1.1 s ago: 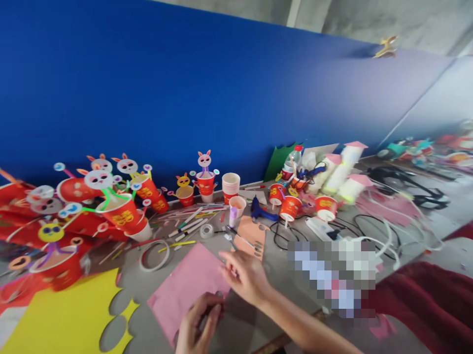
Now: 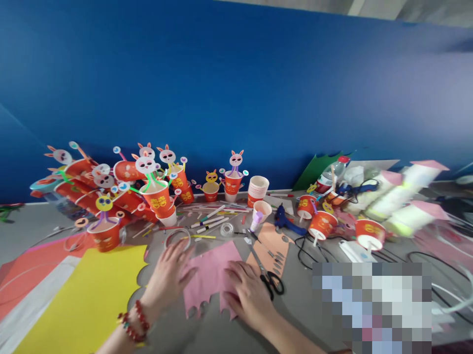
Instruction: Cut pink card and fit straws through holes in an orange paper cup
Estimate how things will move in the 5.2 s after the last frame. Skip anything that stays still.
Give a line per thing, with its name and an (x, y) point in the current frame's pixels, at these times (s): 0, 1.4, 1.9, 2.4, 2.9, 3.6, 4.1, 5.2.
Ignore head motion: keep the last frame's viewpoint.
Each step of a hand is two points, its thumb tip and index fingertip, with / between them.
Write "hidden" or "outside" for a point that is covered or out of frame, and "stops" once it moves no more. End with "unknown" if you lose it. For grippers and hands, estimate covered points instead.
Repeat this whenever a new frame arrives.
orange paper cup with gold print: (258, 187) (259, 187) (260, 185) (254, 221) (217, 271) (211, 262) (226, 298) (201, 268)
black-handled scissors: (263, 270) (263, 270) (263, 270) (263, 270) (263, 270) (263, 269) (255, 276) (231, 262)
pink card sheet with cut-outs: (212, 277) (222, 283) stops
left hand: (196, 268)/(198, 249) (182, 254)/(181, 247) (183, 253)/(181, 246) (190, 257)/(188, 238) (223, 272)/(224, 260) (208, 256)/(222, 266) (219, 300)/(238, 284) (191, 259)/(221, 256)
right hand: (228, 292)/(223, 272) (259, 193)/(260, 186) (263, 181)/(267, 185) (265, 208)/(268, 214) (239, 255)/(234, 251) (267, 266)/(267, 269) (256, 263)/(259, 274) (231, 280)/(231, 264)

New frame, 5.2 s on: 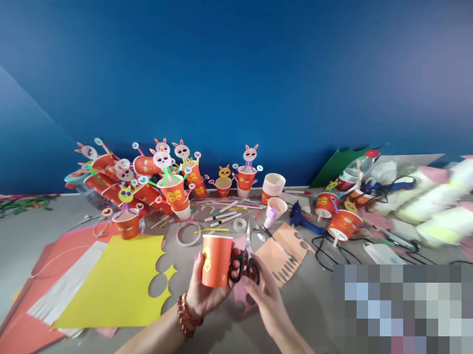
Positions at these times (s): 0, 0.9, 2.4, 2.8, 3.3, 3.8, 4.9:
orange paper cup with gold print: (217, 261) (221, 251) (217, 245) (217, 246) (216, 247) (216, 247) (221, 246)
black-handled scissors: (246, 257) (274, 267) (248, 289) (249, 291) (249, 291) (249, 290) (250, 284)
left hand: (206, 251)/(235, 250) (215, 243)/(230, 246) (214, 241)/(229, 243) (217, 240)/(229, 244) (217, 242)/(229, 245) (216, 242)/(229, 246) (224, 247)/(234, 251)
right hand: (246, 275)/(245, 259) (263, 259)/(259, 262) (240, 276)/(240, 292) (239, 277)/(239, 293) (239, 276)/(234, 285) (239, 278)/(235, 286) (241, 271)/(241, 288)

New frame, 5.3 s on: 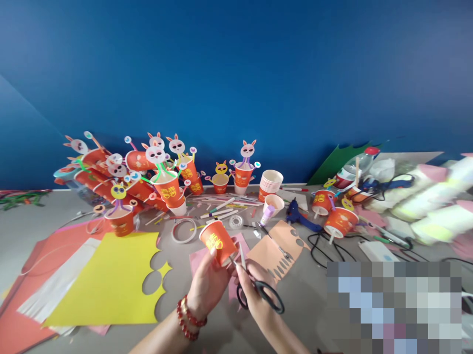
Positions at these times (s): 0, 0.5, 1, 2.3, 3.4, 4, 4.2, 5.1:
black-handled scissors: (251, 279) (253, 279) (252, 277) (245, 285) (244, 291) (252, 276) (250, 274) (246, 278)
left hand: (217, 245)/(230, 248) (217, 245)/(230, 247) (215, 247)/(225, 253) (215, 239)/(225, 245) (215, 240)/(222, 246) (213, 241)/(230, 254) (214, 244)/(228, 248) (210, 246)/(223, 239)
right hand: (240, 266)/(237, 282) (241, 263)/(239, 276) (238, 260)/(234, 276) (234, 266)/(230, 278) (233, 266)/(229, 274) (235, 259)/(233, 278) (235, 255)/(232, 276) (231, 258)/(227, 279)

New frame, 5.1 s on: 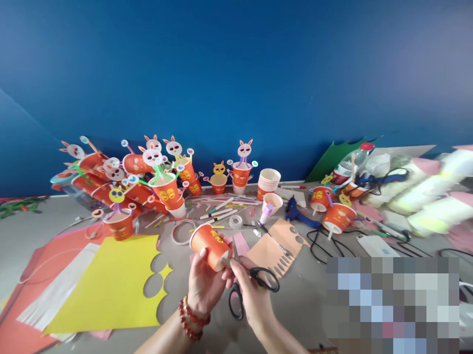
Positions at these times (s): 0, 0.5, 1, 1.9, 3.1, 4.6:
orange paper cup with gold print: (211, 247) (212, 244) (213, 244) (232, 272) (226, 262) (217, 249)
black-handled scissors: (247, 276) (239, 282) (249, 275) (271, 263) (257, 287) (260, 283)
left hand: (210, 246)/(223, 238) (210, 241)/(221, 236) (212, 241)/(229, 238) (238, 278)/(230, 241) (224, 257)/(226, 259) (221, 261)/(228, 264)
right hand: (231, 257)/(228, 278) (228, 266)/(228, 281) (232, 259)/(230, 278) (251, 248)/(249, 257) (244, 274)/(236, 278) (242, 267)/(231, 282)

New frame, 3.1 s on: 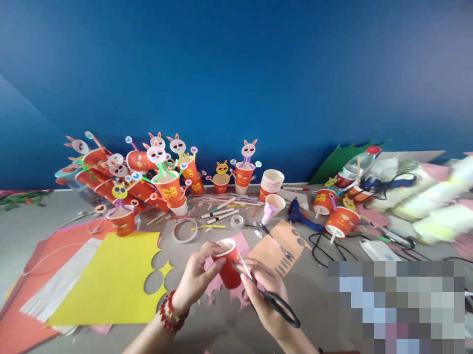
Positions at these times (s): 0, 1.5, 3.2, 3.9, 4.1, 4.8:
orange paper cup with gold print: (228, 263) (219, 249) (218, 241) stops
black-handled scissors: (259, 289) (261, 286) (257, 276) (257, 273) (261, 283) (259, 274)
right hand: (245, 276)/(237, 279) (244, 268)/(232, 283) (237, 260)/(231, 256) stops

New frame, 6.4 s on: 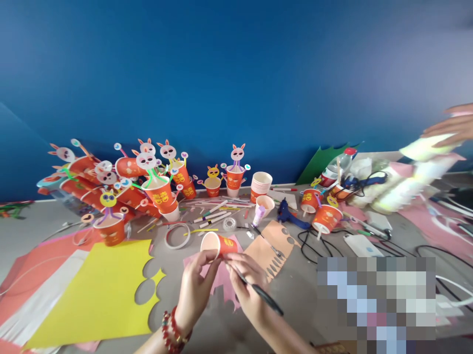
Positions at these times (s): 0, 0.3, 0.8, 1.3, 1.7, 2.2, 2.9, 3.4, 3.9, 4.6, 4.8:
orange paper cup with gold print: (220, 247) (221, 249) (224, 254) (234, 262) (233, 263) (235, 265) (225, 251) (226, 252) (232, 254) stops
black-handled scissors: (251, 285) (250, 277) (241, 264) (242, 288) (230, 288) (231, 290) (229, 276) (228, 279) (236, 289) stops
orange cup puppet with yellow face: (327, 218) (327, 218) (327, 218) (327, 218) (329, 218) (438, 235) (455, 234) hidden hidden hidden hidden
orange cup puppet with yellow face: (310, 201) (310, 201) (310, 201) (310, 201) (316, 197) (434, 213) (394, 209) hidden hidden hidden hidden
left hand: (219, 258)/(222, 258) (219, 256)/(222, 260) (212, 253)/(210, 257) (221, 256)/(218, 263) (221, 257)/(218, 263) (220, 260)/(219, 264) (211, 249)/(210, 254) (211, 248)/(209, 257) (215, 255)/(219, 257) stops
right hand: (232, 265)/(224, 266) (233, 263)/(227, 268) (279, 247)/(273, 223) (314, 196)/(316, 190) (325, 194)/(323, 196) (462, 225)/(455, 219) (280, 285)/(274, 286) (245, 287)/(234, 280) (238, 308)/(224, 291) (251, 316)/(224, 312) (250, 317)/(223, 313)

